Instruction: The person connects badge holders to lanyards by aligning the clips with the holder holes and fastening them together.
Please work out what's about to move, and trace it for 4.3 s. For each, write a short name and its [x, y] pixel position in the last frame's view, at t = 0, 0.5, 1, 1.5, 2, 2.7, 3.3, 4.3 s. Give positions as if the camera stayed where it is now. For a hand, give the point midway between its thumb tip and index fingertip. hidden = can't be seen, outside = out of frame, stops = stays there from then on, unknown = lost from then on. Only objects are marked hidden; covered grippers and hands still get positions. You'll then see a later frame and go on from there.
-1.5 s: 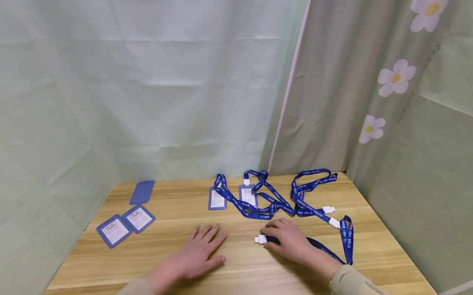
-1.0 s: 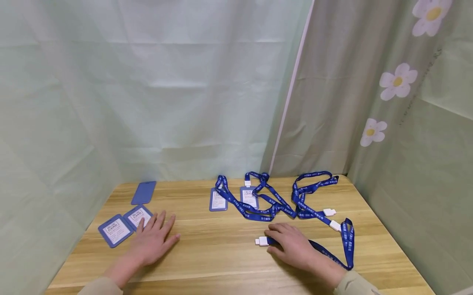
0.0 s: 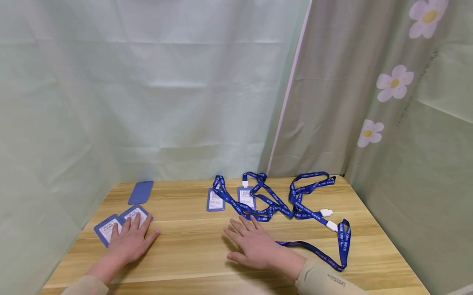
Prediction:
blue badge holder with white card: [136, 217] [136, 216] [136, 215] [137, 215] [150, 219] [162, 229] [180, 240] [213, 248]
right hand: [218, 242] [176, 240] [159, 240] unknown

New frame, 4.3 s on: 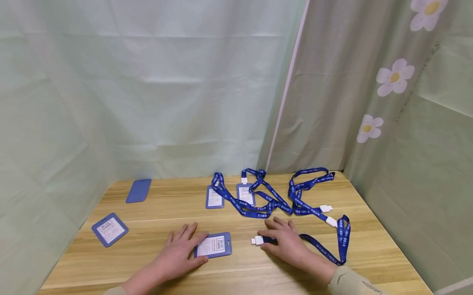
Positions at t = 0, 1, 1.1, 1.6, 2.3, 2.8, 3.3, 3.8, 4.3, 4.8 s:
blue badge holder with white card: [213, 246] [226, 246] [226, 246] [227, 248] stops
left hand: [200, 246] [208, 246] [208, 246] [209, 249] stops
right hand: [253, 240] [247, 243] [246, 243] [244, 246] stops

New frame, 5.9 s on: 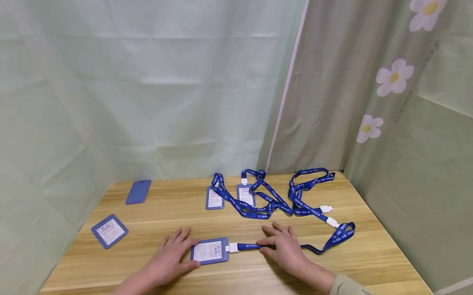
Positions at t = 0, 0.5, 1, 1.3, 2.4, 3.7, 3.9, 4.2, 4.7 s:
blue badge holder with white card: [210, 252] [189, 247] [173, 239] [168, 236] [161, 229] [181, 206] [183, 204] stops
blue lanyard with white clip: [310, 248] [283, 243] [257, 246] [248, 243] [229, 235] [214, 219] [214, 218] [211, 213] [208, 209]
left hand: [193, 254] [172, 251] [157, 248] [150, 246] [149, 256] [180, 223] [182, 221] stops
right hand: [251, 248] [252, 247] [255, 249] [257, 251] [254, 268] [224, 243] [223, 239] [220, 234] [218, 229]

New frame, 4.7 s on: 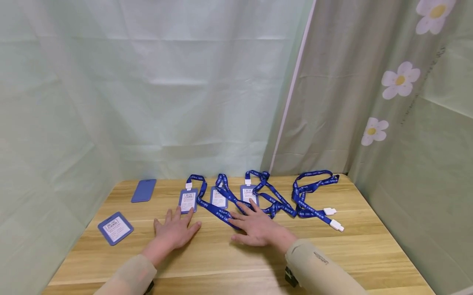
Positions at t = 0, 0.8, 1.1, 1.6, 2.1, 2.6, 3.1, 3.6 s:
left hand: [187, 217] [185, 216] [190, 217] [208, 223] [230, 232] [258, 243] [279, 251] unknown
right hand: [221, 229] [225, 230] [239, 227] [272, 221] [299, 222] [319, 220] [326, 225] [328, 227]

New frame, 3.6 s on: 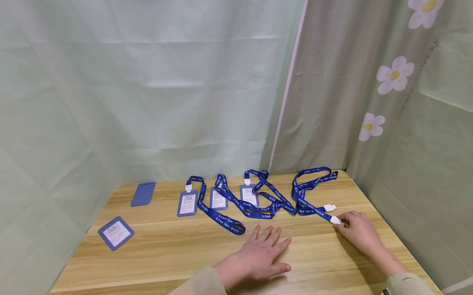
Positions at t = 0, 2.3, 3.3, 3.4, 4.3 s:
blue lanyard with white clip: [297, 193] [382, 177] [340, 228] [340, 228] [336, 230]
right hand: [328, 224] [421, 118] [271, 243] [271, 243] [271, 248]

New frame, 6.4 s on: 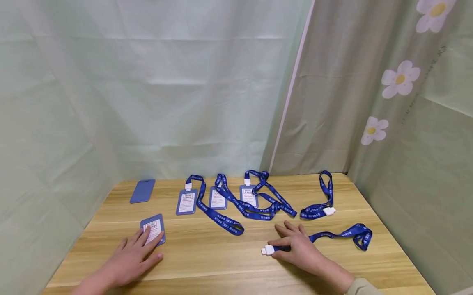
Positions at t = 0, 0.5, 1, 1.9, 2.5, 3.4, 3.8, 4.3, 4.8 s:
blue badge holder with white card: [153, 229] [175, 233] [177, 236] [190, 242] [193, 245] [208, 247] [218, 250] [222, 250] [231, 251]
left hand: [155, 246] [174, 250] [168, 235] [182, 240] [181, 247] [195, 249] [205, 250] [207, 251] [215, 252]
right hand: [263, 251] [262, 250] [262, 251] [262, 250] [262, 250] [262, 249] [259, 247] [258, 247] [252, 248]

